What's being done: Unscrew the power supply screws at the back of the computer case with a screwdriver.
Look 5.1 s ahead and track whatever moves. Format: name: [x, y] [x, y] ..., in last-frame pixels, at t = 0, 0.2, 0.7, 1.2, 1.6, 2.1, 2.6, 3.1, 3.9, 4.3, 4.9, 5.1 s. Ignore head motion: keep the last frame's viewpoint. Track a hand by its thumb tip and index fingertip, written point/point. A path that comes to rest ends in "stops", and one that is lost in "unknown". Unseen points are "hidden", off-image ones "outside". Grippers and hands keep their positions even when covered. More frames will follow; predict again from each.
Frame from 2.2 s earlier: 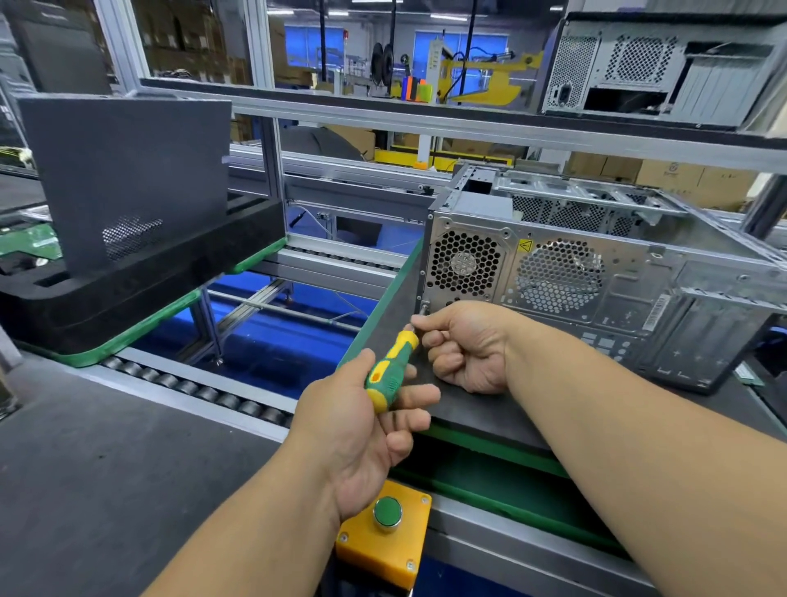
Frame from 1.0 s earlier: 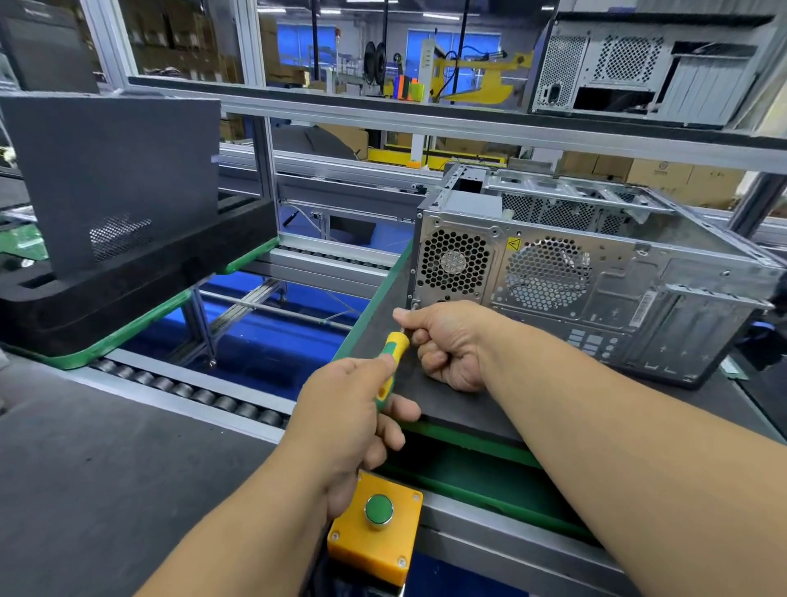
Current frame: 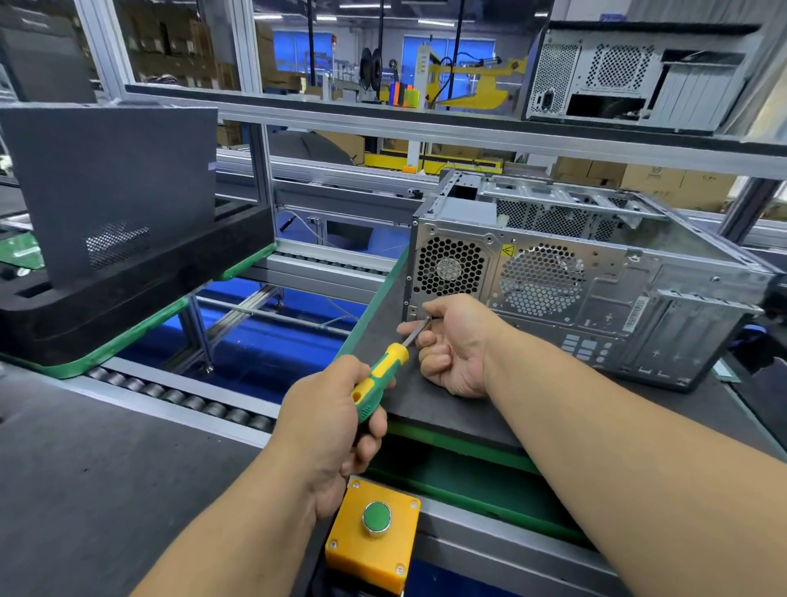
green and yellow screwdriver: [384, 372] [389, 373] [436, 396] [446, 392] [447, 387] [452, 397] [443, 396] [447, 392] [455, 388] [455, 395] [453, 393] [458, 385]
left hand: [363, 371]/[395, 389] [370, 371]/[395, 391] [412, 397]/[441, 386] [446, 405]/[458, 381] [449, 395]/[445, 361] [469, 413]/[446, 349] [420, 392]/[454, 384] [478, 413]/[445, 379] [482, 403]/[447, 384] [446, 389]/[469, 404] [441, 386]/[468, 399] [473, 389]/[447, 379]
right hand: [422, 311]/[399, 329] [433, 319]/[417, 329] [506, 345]/[483, 344] [456, 360]/[457, 360] [458, 358]/[459, 369] [459, 359]/[460, 367] [452, 359]/[463, 373] [443, 359]/[471, 370] stops

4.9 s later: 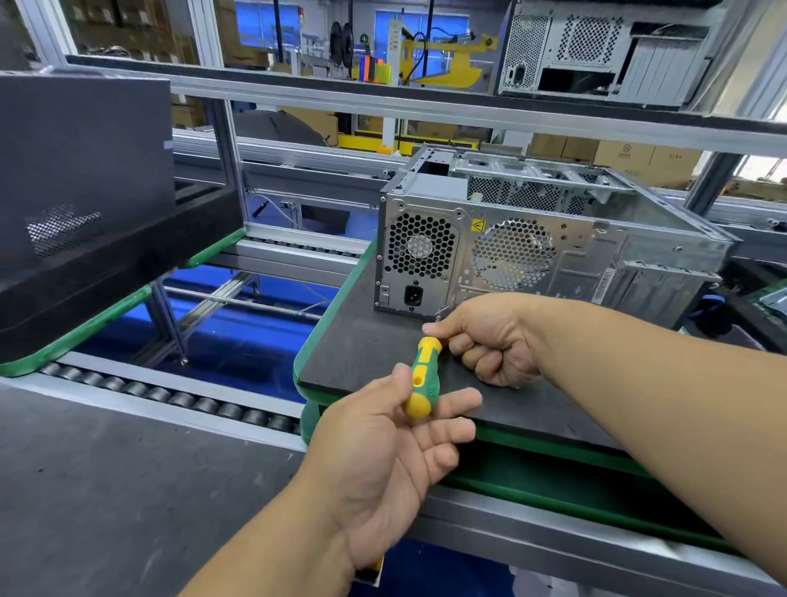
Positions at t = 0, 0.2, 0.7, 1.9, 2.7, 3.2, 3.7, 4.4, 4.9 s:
green and yellow screwdriver: [424, 370] [428, 362] [421, 371] [419, 376] [404, 368] [407, 367] [403, 360] [435, 372] [412, 344]
small silver screw: hidden hidden hidden hidden [440, 316] [442, 315] [456, 310] hidden hidden
left hand: [411, 364]/[440, 376] [443, 365]/[418, 357] [399, 367]/[450, 379] [410, 373]/[416, 391] [387, 367]/[398, 374] [383, 368]/[394, 375] [374, 362]/[388, 381] [402, 374]/[432, 382] [395, 388]/[419, 355]
right hand: [421, 334]/[443, 340] [418, 335]/[441, 343] [420, 332]/[441, 343] [432, 329]/[445, 338] [459, 325]/[451, 332] [459, 326]/[451, 333] [467, 322]/[467, 320] [513, 297]/[501, 316] [739, 360]/[732, 363]

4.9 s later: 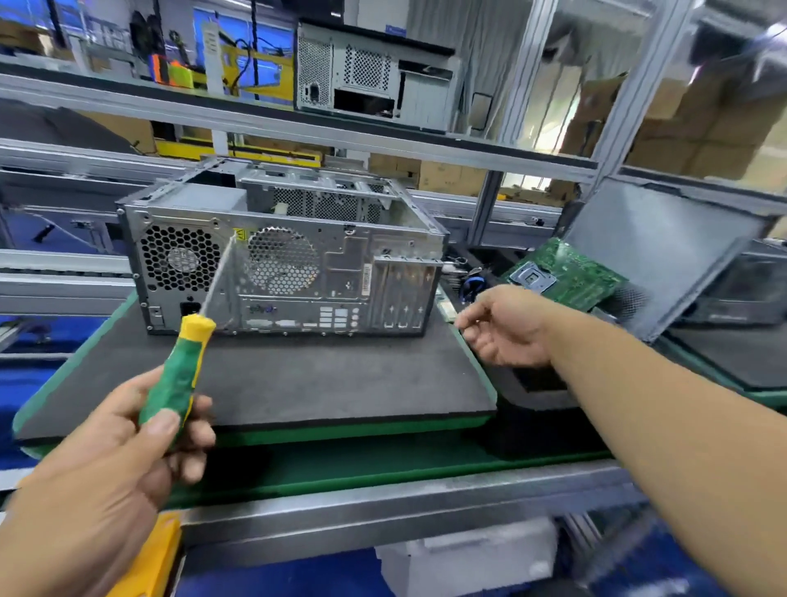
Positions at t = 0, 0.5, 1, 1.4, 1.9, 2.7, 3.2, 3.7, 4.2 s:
green and yellow screwdriver: [184, 363] [226, 344] [480, 285] [460, 305] [476, 305] [467, 327] [475, 349] [475, 349] hidden
left hand: [166, 415]/[184, 373] [240, 394]/[240, 362] [486, 314]/[489, 313] [480, 335]/[476, 325] [489, 314]/[480, 280] [510, 353]/[470, 325] [249, 290]/[184, 258] [186, 262]/[170, 263] [192, 257]/[169, 271]
right hand: [469, 323]/[462, 327] [494, 310]/[479, 315] [492, 303]/[483, 310] [478, 296]/[473, 297] [492, 266]/[479, 275] [474, 319]/[463, 313] [469, 207]/[463, 201] [165, 159]/[176, 144] [167, 190]/[184, 173]

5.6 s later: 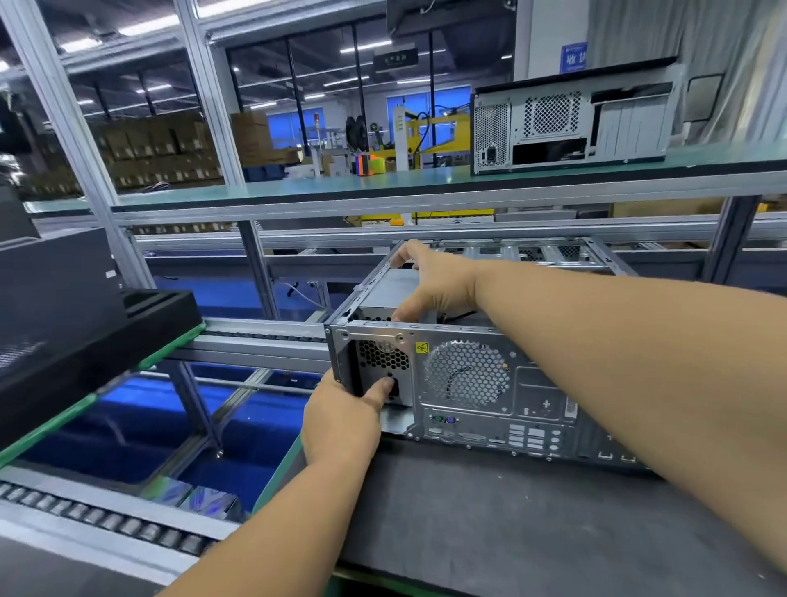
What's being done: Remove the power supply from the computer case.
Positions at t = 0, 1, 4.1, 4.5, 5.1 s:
gray power supply: [391, 326] [417, 276] hidden [206, 343] [272, 360]
open metal computer case: [492, 357] [492, 357] hidden [500, 280] [453, 267]
right hand: [391, 319]/[392, 268] [405, 287]/[419, 221] unknown

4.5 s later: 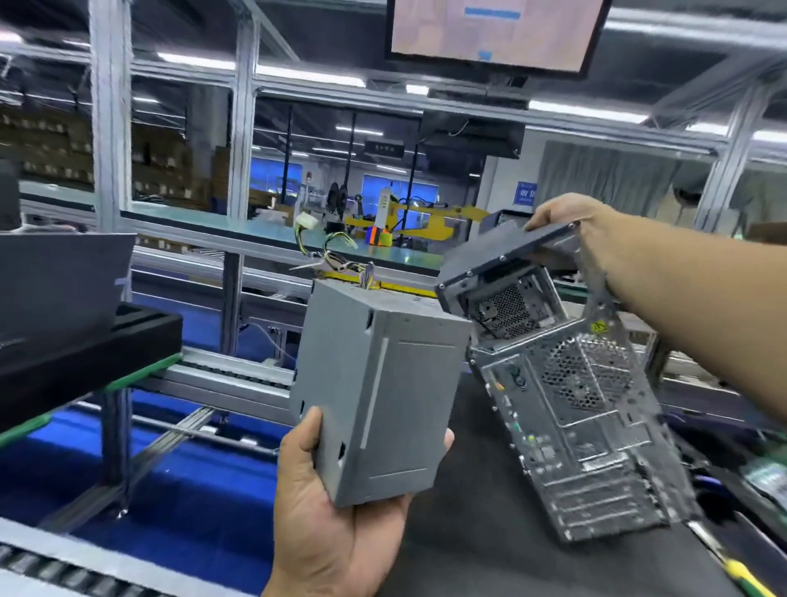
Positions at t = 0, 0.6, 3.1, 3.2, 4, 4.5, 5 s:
gray power supply: [379, 389] [414, 415] [417, 453] [419, 452] [574, 440] [554, 464] [550, 469]
open metal computer case: [566, 375] [514, 355] [534, 322] stops
left hand: [332, 400]/[370, 372] [373, 422]/[407, 399] [383, 459]/[413, 442] [386, 458]/[416, 439] [580, 485]/[540, 381] [578, 553]/[579, 444] [590, 567]/[554, 444]
right hand: [535, 231]/[534, 231] [564, 244]/[575, 240] [464, 405]/[474, 405] [462, 406]/[474, 406] [621, 454]/[575, 462] [617, 458]/[565, 454] [601, 465]/[563, 456]

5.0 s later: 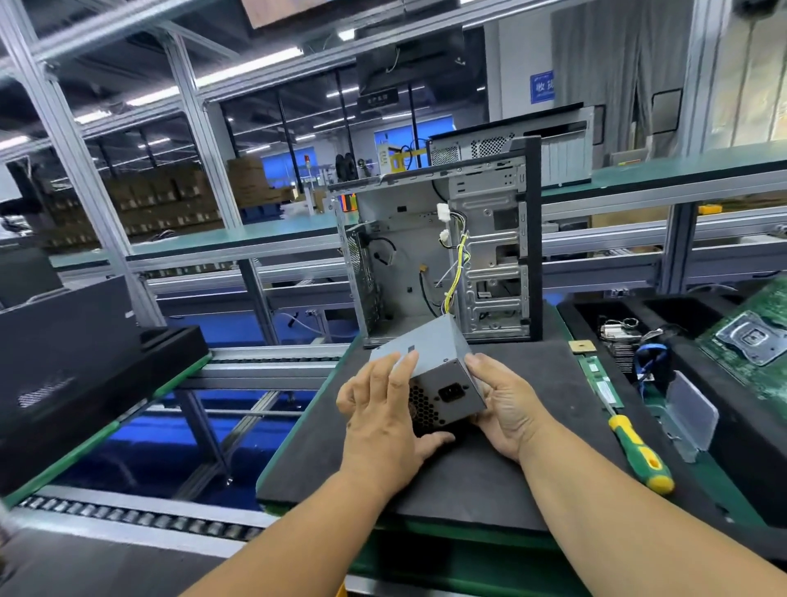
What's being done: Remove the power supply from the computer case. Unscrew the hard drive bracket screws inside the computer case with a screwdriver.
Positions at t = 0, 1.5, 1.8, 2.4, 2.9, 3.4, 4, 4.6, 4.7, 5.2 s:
green and yellow screwdriver: [638, 450] [638, 450] [638, 450] [638, 450] [638, 450] [638, 450] [634, 421] [464, 388] [418, 393] [302, 413]
gray power supply: [428, 374] [424, 398] [425, 398] [423, 394] [425, 396] [412, 403] stops
left hand: [455, 443]/[409, 353] [379, 382]/[391, 368] [377, 390]/[389, 373] [376, 394]/[387, 366] [376, 392]/[387, 366] [358, 399]/[360, 381] [350, 403]/[352, 387] [349, 388]/[351, 372] [362, 380]/[369, 362] [306, 392]/[326, 381]
right hand: [463, 360]/[453, 360] [459, 396]/[465, 341] [461, 369]/[464, 338] [462, 372]/[465, 343] [465, 365]/[469, 334] [509, 392]/[505, 366] [644, 422]/[638, 393] [466, 385]/[457, 353] [421, 393]/[408, 359] [330, 474]/[329, 442]

